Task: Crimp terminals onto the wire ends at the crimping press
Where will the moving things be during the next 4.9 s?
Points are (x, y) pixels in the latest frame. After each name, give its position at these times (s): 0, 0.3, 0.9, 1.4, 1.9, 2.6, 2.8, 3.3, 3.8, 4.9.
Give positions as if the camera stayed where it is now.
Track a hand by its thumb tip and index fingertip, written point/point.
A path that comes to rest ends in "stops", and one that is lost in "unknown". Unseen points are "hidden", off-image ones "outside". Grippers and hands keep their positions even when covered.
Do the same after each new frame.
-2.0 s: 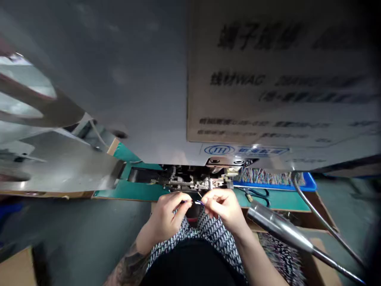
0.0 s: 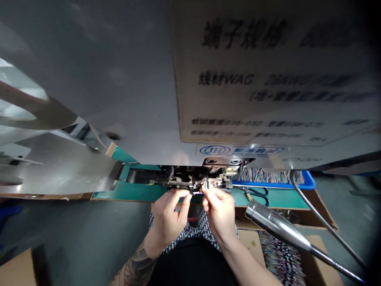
short black cable with multicolored wire ends: (193, 194) (192, 194) (194, 203) (193, 198) (191, 197) (182, 209) (182, 211) (179, 215) (185, 218) (186, 222)
left hand: (187, 195)/(190, 195) (187, 195)/(190, 197) (192, 202)/(189, 213) (192, 198)/(192, 203) (191, 197)/(191, 201) (181, 210)/(182, 212) (181, 210)/(182, 210) (179, 212)/(180, 218) (183, 221)/(184, 224) (186, 228)/(190, 229)
right hand: (202, 185)/(203, 203) (202, 186)/(201, 201) (200, 197)/(199, 206) (204, 186)/(204, 204) (201, 185)/(203, 204) (194, 211)/(192, 218) (186, 215)/(185, 228) (188, 220)/(187, 229) (197, 203)/(197, 211) (198, 202)/(201, 211)

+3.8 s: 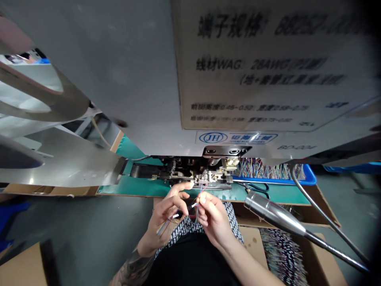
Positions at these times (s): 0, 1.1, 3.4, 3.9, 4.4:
left hand: (185, 213)/(186, 216) (188, 220)/(191, 221) (150, 174)/(151, 169) unknown

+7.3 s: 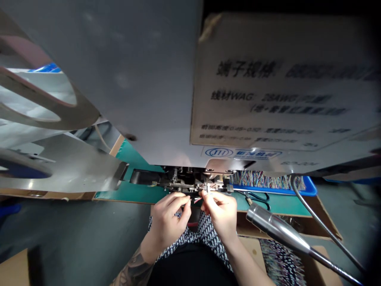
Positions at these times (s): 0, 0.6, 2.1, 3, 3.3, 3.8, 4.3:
right hand: (201, 190)/(199, 203) (203, 194)/(203, 207) (202, 195)/(205, 210) (199, 196)/(198, 206) (202, 196)/(205, 207) (204, 187)/(202, 198) (203, 189)/(204, 197)

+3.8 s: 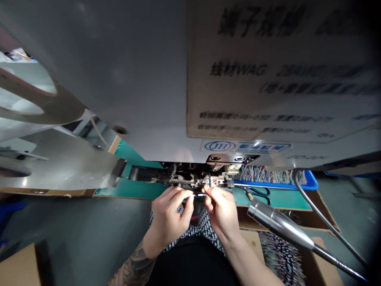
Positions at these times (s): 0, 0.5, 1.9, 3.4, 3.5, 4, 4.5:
short black cable with multicolored wire ends: (193, 195) (194, 195) (202, 224) (183, 208) (183, 208) (184, 212) (187, 213)
left hand: (190, 197)/(194, 197) (190, 197)/(194, 197) (196, 223)/(200, 226) (180, 206)/(180, 205) (181, 207)/(181, 206) (182, 213)/(186, 210) (187, 217)/(187, 215)
right hand: (205, 183)/(202, 193) (204, 185)/(204, 193) (214, 203)/(215, 218) (187, 222)/(187, 216) (187, 222)/(186, 220) (191, 214)/(194, 221) (200, 198)/(200, 206)

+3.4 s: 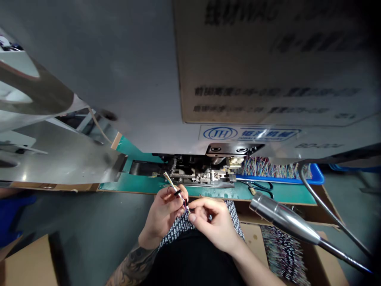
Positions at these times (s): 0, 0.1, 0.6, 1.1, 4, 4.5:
left hand: (181, 200)/(181, 199) (182, 201)/(182, 200) (183, 207)/(187, 204) (188, 211)/(188, 209) unknown
right hand: (188, 216)/(188, 210) (189, 216)/(188, 214) (192, 208)/(195, 215) (201, 192)/(202, 200) (277, 174)/(280, 175) (267, 194)/(269, 193)

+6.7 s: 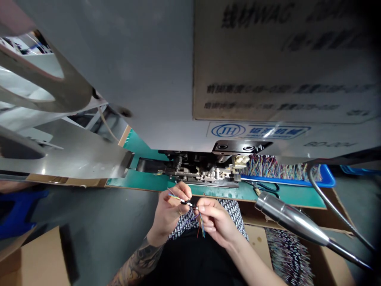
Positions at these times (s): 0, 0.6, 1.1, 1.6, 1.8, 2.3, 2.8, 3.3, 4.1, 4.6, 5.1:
short black cable with multicolored wire ends: (190, 205) (191, 204) (189, 207) (190, 217) (191, 214) (189, 209) (199, 207) (201, 203) (203, 191) (203, 189) (201, 195)
left hand: (190, 207)/(186, 202) (186, 207)/(183, 204) (185, 209)/(181, 204) (188, 219)/(184, 219) (189, 220)/(185, 221) (189, 210)/(187, 208) (201, 210)/(203, 207) (200, 206)/(200, 209) (201, 192)/(202, 195) (198, 192)/(202, 190) (197, 197)/(199, 201)
right hand: (197, 207)/(198, 214) (204, 200)/(205, 206) (201, 205)/(197, 211) (194, 215)/(201, 221) (193, 208)/(198, 216) (194, 207)/(197, 213) (204, 198)/(203, 204) (209, 191)/(205, 196) (211, 177)/(207, 191) (208, 179)/(208, 196) (210, 187)/(207, 190)

